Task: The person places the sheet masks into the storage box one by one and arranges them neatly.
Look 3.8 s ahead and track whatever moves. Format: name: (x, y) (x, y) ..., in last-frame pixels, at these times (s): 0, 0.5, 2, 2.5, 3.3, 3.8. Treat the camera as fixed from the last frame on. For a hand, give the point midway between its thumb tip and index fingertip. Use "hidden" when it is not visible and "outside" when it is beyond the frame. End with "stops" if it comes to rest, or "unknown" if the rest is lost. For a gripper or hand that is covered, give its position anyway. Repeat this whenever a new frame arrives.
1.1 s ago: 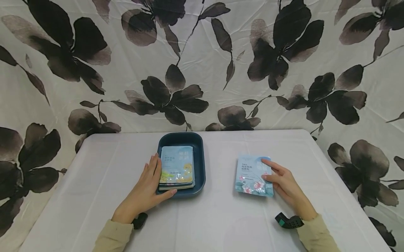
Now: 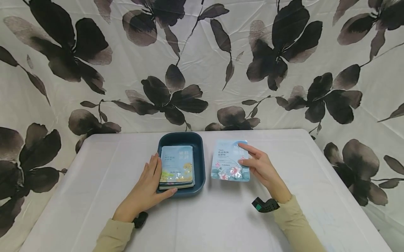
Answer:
light blue sheet mask packet with pink flowers: (230, 160) (211, 156) (175, 164) stops
right hand: (232, 152) (213, 147) (174, 157) (164, 158) (159, 171) (162, 166)

